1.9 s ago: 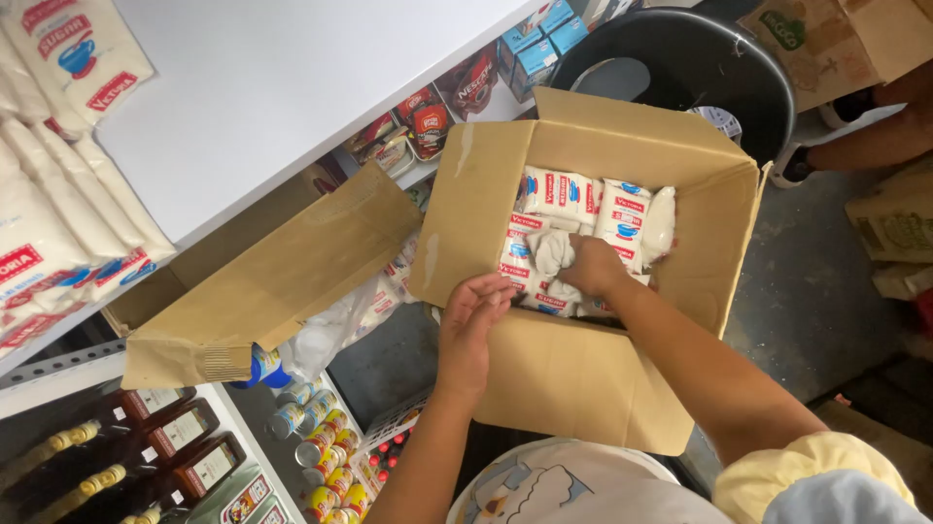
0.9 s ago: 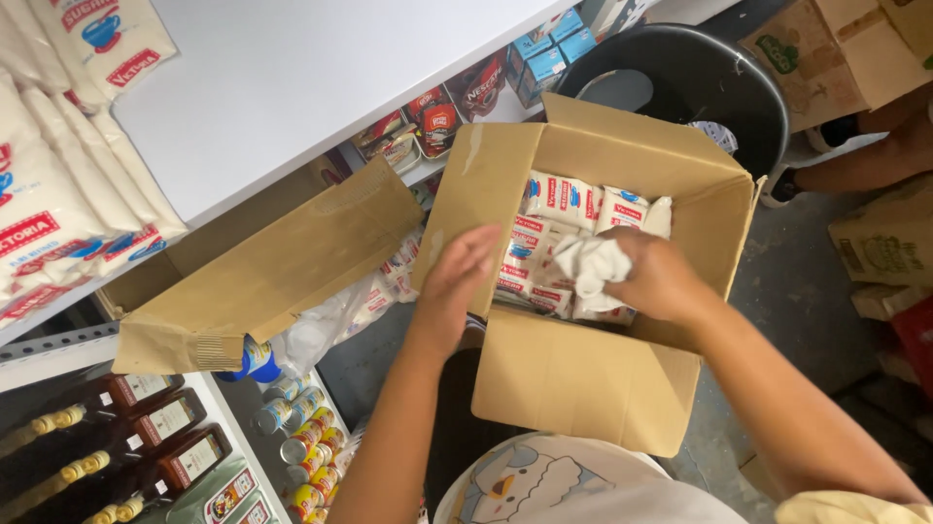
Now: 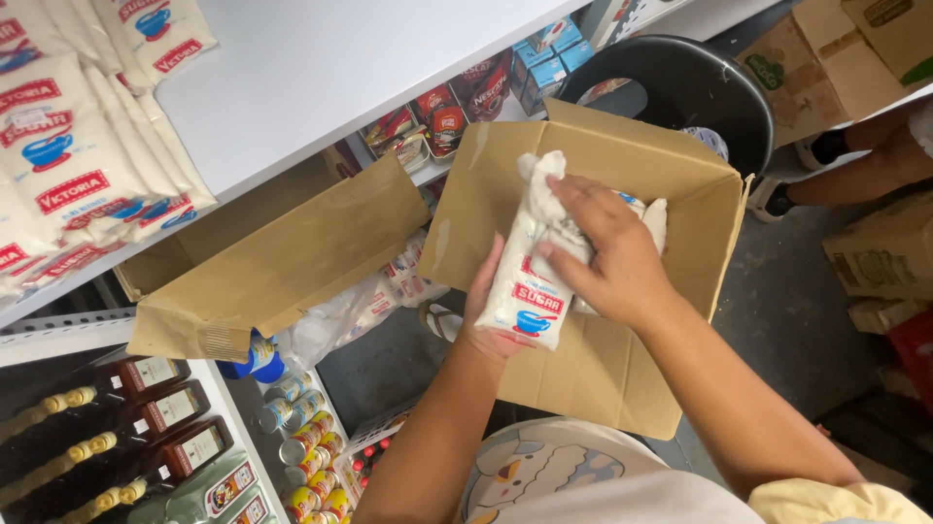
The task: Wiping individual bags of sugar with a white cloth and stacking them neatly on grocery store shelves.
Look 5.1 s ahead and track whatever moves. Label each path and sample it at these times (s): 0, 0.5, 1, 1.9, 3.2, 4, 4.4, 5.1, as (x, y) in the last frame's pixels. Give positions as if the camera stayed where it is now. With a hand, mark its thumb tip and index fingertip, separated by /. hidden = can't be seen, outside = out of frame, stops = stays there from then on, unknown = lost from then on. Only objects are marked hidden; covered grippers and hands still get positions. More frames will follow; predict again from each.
white cloth: (551, 201) (509, 294) (567, 306) (624, 285) (601, 279) hidden hidden (595, 278)
Victoria sugar bag: (531, 284) (534, 258) (535, 261) (506, 278) (469, 272) (485, 286) (495, 259) (368, 206)
left hand: (498, 235)/(549, 226) (485, 246)/(553, 243) (498, 243)/(512, 196) (436, 247)/(503, 218) (397, 244)/(457, 204) (459, 263)/(456, 218) (448, 278)/(404, 236) (329, 278)/(317, 241)
right hand: (546, 252)/(552, 181) (513, 355)/(493, 315) (537, 338)/(573, 246) (636, 252)/(622, 223) (605, 310)/(601, 278) (566, 224)/(533, 236) (499, 250)/(484, 230) (354, 192)/(338, 174)

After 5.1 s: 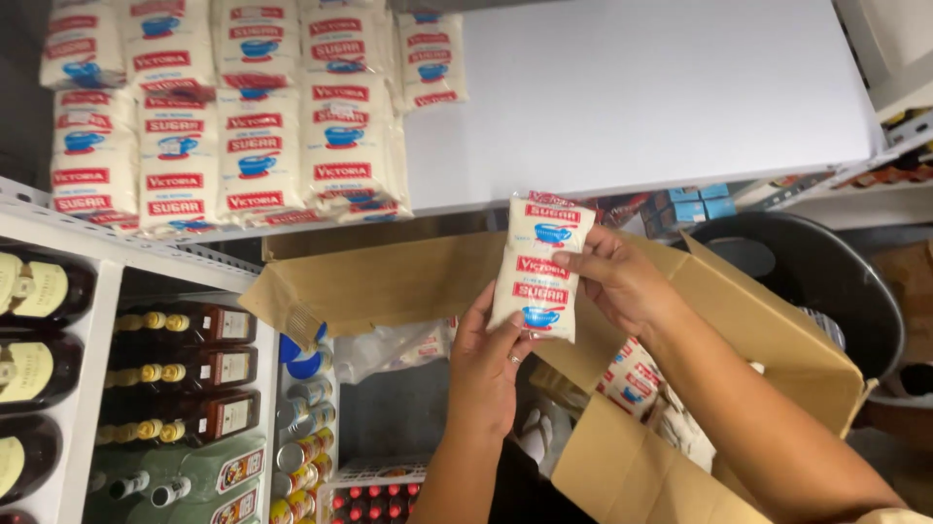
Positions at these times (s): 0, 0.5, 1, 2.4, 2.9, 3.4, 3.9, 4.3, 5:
white cloth: (685, 434) (685, 434) (685, 434) (685, 434) (685, 434) (685, 434) (665, 381) (620, 333) (626, 336)
Victoria sugar bag: (542, 268) (475, 124) (430, 42) (422, 66) stops
left hand: (514, 317)/(506, 282) (434, 182)/(442, 161) (364, 87)/(403, 62) (456, 183)/(471, 150) (569, 317)/(592, 302) (627, 352)/(636, 348) (631, 343)/(635, 321) (638, 346)/(635, 322) (626, 363)/(629, 348)
right hand: (560, 257)/(546, 236) (488, 89)/(469, 75) outside (510, 125)/(504, 113) (695, 363)/(689, 357) (665, 414)/(676, 393) (663, 401)/(670, 365) (612, 330)/(646, 330) (627, 329)/(641, 322)

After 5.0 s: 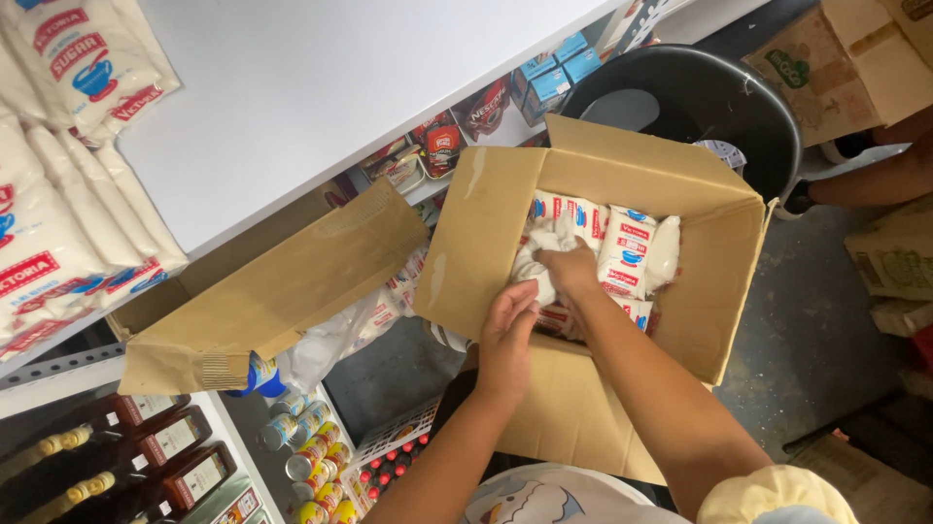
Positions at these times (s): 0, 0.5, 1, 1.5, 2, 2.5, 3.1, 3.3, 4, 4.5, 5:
white cloth: (539, 259) (641, 299) (620, 305) (549, 325) (518, 409) (592, 433) (622, 469) (621, 459) (520, 341) (521, 426) (613, 320)
Victoria sugar bag: (522, 268) (569, 293) (555, 310) (532, 337) (544, 306) (536, 333) (570, 326) (536, 323) (543, 341) (511, 305) (483, 327)
left hand: (532, 308)/(532, 286) (514, 264)/(548, 239) (522, 284)/(568, 266) (503, 290)/(550, 277) (490, 293)/(568, 296) (509, 335)/(521, 259) (504, 327)/(527, 285) (492, 317)/(543, 291) (481, 298)/(530, 276) (479, 305)/(520, 285) (440, 319)/(473, 287)
right hand: (536, 253)/(551, 236) (633, 280)/(625, 254) (605, 286)/(675, 221) (553, 361)/(537, 301) (541, 474)/(502, 436) (571, 409)/(590, 343) (641, 400)/(585, 332) (606, 400)/(577, 347) (544, 369)/(501, 331) (570, 440)/(523, 416) (605, 305)/(598, 275)

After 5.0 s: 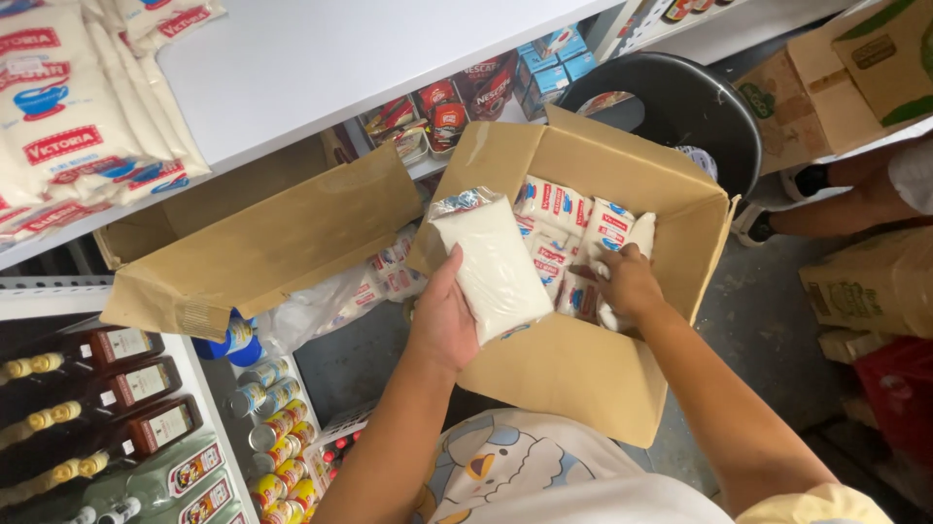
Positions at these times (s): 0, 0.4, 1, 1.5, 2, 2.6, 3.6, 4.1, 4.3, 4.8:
white cloth: (608, 287) (587, 293) (600, 286) stops
Victoria sugar bag: (493, 266) (478, 270) (471, 253) (349, 156) (251, 95) outside outside outside stops
left hand: (457, 247)/(488, 227) (436, 258)/(469, 239) (424, 258)/(448, 223) (302, 244)/(321, 205) (198, 182)/(222, 143) (107, 77)/(133, 23) (66, 36)/outside (191, 98)/(206, 58) (323, 177)/(340, 138) (488, 258)/(509, 240)
right hand: (598, 279)/(595, 252) (577, 281)/(604, 254) (461, 270)/(455, 224) (336, 129)/(316, 118) (234, 30)/(218, 13) outside outside outside (377, 86)/(361, 72) (608, 235)/(605, 231)

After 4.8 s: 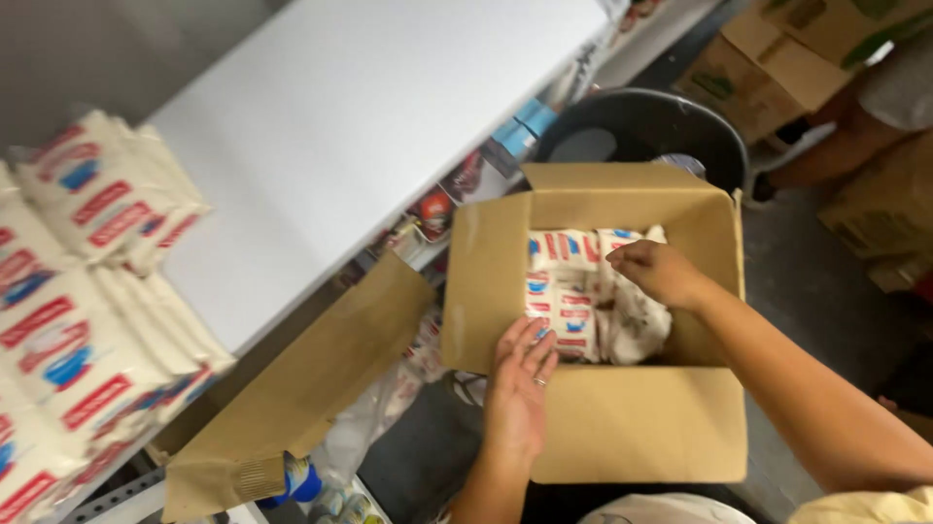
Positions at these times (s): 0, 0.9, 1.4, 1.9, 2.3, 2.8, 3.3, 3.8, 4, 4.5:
white cloth: (634, 320) (635, 288) (727, 327) (612, 354) (566, 374) (581, 364) (628, 376) (616, 372) (603, 364) (672, 333)
left hand: (511, 351)/(524, 319) (617, 346)/(566, 298) (585, 346)/(594, 299) (553, 346)/(553, 324) (500, 358)/(510, 338) (624, 409)/(605, 343) (564, 375)/(554, 349) (580, 367)/(567, 313) (587, 353)/(567, 319) (611, 323)/(617, 293)
right hand: (618, 266)/(612, 260) (655, 280)/(643, 261) (799, 312)/(760, 278) (700, 324)/(676, 307) (655, 333)/(654, 313) (647, 325)/(594, 315) (660, 352)/(632, 317) (643, 367)/(625, 343) (650, 373)/(657, 313) (671, 326)/(655, 303)

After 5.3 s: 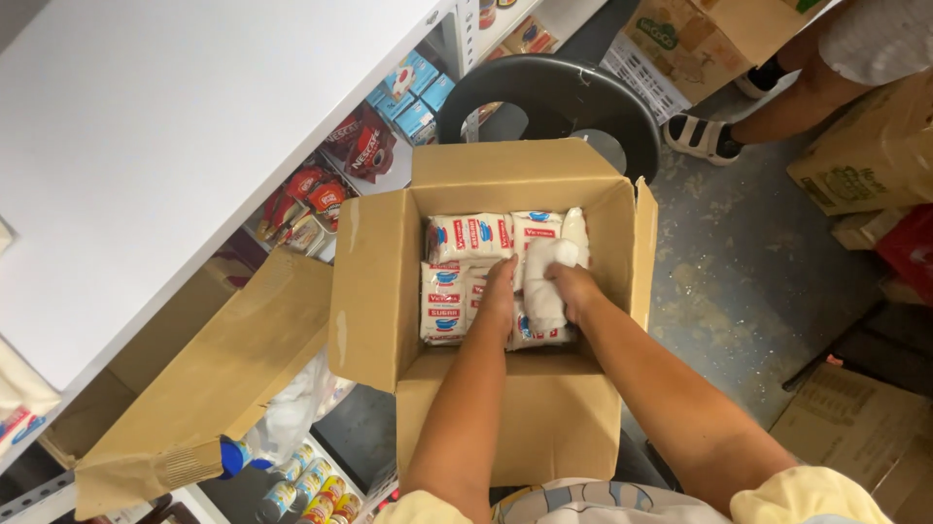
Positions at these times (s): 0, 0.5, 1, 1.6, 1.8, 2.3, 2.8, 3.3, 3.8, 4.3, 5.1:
white cloth: (545, 282) (547, 275) (555, 331) (426, 352) (406, 387) (419, 481) (509, 385) (500, 391) outside (290, 436) (467, 443)
Victoria sugar bag: (481, 287) (491, 285) (489, 298) (471, 382) (459, 401) (398, 373) (373, 370) (409, 405) (378, 375) (364, 436) (348, 445)
left hand: (511, 255)/(525, 257) (527, 258)/(525, 277) (470, 287)/(491, 261) (415, 362)/(455, 331) (386, 370)/(431, 331) (341, 374)/(396, 334) (314, 389)/(349, 332) (370, 404)/(349, 362) (346, 398)/(395, 358) (296, 422)/(335, 363) (279, 492)/(344, 381)
right hand: (546, 269)/(542, 266) (544, 261)/(529, 265) (554, 317)/(529, 301) (482, 379)/(441, 334) (459, 419)/(408, 391) outside/(398, 506) (524, 384)/(507, 328) (460, 420)/(473, 344) outside (361, 473)/(286, 450) (475, 422)/(442, 343)

